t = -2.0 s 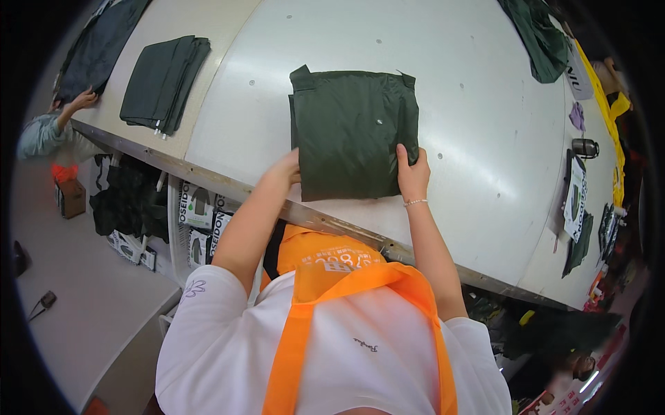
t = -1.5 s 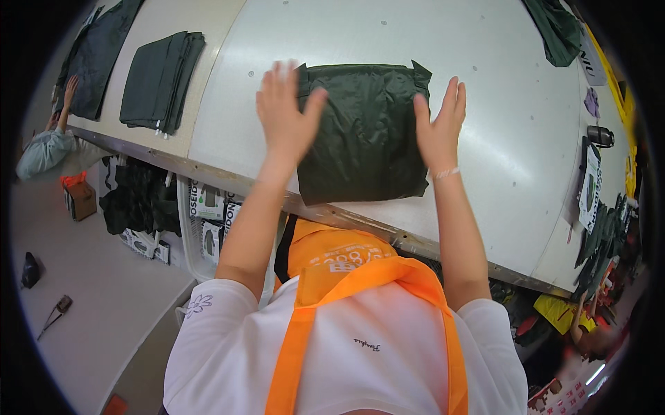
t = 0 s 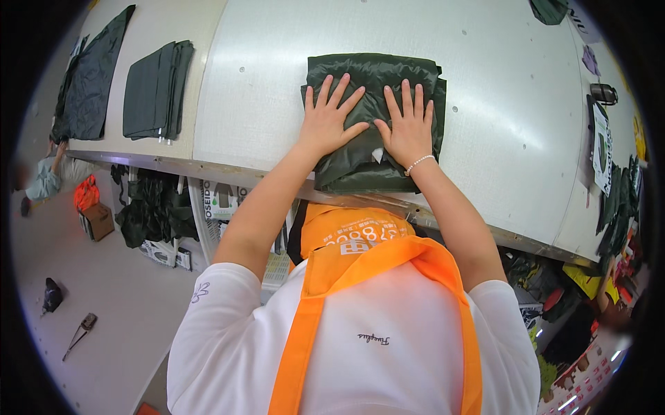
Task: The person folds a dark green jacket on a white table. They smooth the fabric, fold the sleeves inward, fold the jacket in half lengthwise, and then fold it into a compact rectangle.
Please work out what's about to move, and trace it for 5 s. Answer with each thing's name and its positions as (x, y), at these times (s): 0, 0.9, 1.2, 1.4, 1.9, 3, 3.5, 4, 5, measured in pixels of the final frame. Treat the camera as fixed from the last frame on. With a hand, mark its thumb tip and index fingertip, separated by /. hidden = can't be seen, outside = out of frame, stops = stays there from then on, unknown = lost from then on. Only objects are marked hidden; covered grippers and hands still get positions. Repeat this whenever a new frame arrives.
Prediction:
dark green jacket: (374, 122) (350, 148) (309, 97) (266, 67) (261, 78) (376, 171) (356, 140) (384, 122) (372, 134)
dark green zip pouch: (152, 91) (152, 91) (152, 91) (152, 91) (149, 99) (330, 79) (351, 67) (357, 46) (387, 45)
left hand: (365, 126)/(362, 90) (332, 203)/(300, 176) (305, 145)/(280, 135) (300, 118)/(294, 104) (181, 93)/(168, 88) (343, 107)/(342, 104) (294, 120)/(298, 108) (348, 149)/(338, 151) (338, 103)/(347, 85)
right hand: (378, 119)/(387, 87) (369, 183)/(416, 137) (321, 138)/(318, 102) (256, 121)/(279, 76) (280, 122)/(275, 86) (396, 232)/(403, 197) (372, 162)/(378, 142) (379, 145)/(397, 125) (383, 105)/(397, 96)

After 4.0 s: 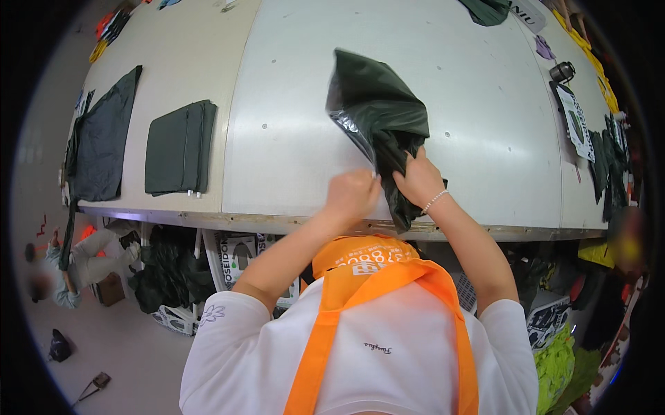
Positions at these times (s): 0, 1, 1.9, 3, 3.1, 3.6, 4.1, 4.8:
dark green jacket: (397, 156) (390, 167) (363, 158) (360, 164) (359, 164) (365, 165) (368, 154) (389, 136)
dark green zip pouch: (372, 93) (394, 89) (370, 106) (356, 104) (354, 105) (363, 105) (362, 105) (381, 104)
left hand: (375, 180)/(367, 184) (366, 140)/(372, 123) (371, 172)/(370, 164) (373, 167)/(374, 163) (372, 169)/(374, 165) (373, 169)/(378, 167) (367, 170)/(375, 166) (381, 139)/(407, 117)
right hand: (397, 175)/(407, 157) (395, 140)/(404, 132) (390, 131)/(394, 128) (352, 120)/(355, 111) (346, 114)/(352, 99) (353, 111)/(361, 94) (375, 184)/(370, 172) (396, 157)/(388, 159)

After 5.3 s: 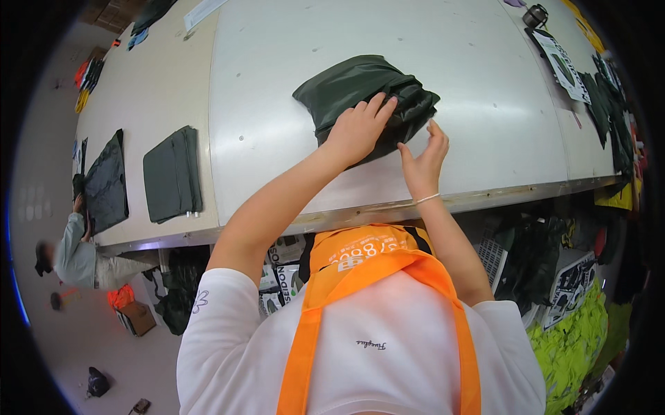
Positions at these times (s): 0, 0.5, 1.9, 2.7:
dark green jacket: (393, 122) (398, 146) (429, 141) hidden
dark green zip pouch: (355, 99) (365, 107) (387, 137) (377, 157)
left hand: (380, 128)/(391, 101) (382, 140)/(395, 132) (405, 177)/(427, 156) (423, 163)/(430, 141)
right hand: (406, 138)/(408, 136) (411, 154)/(421, 149) (414, 196)/(413, 194) (435, 151)/(439, 139)

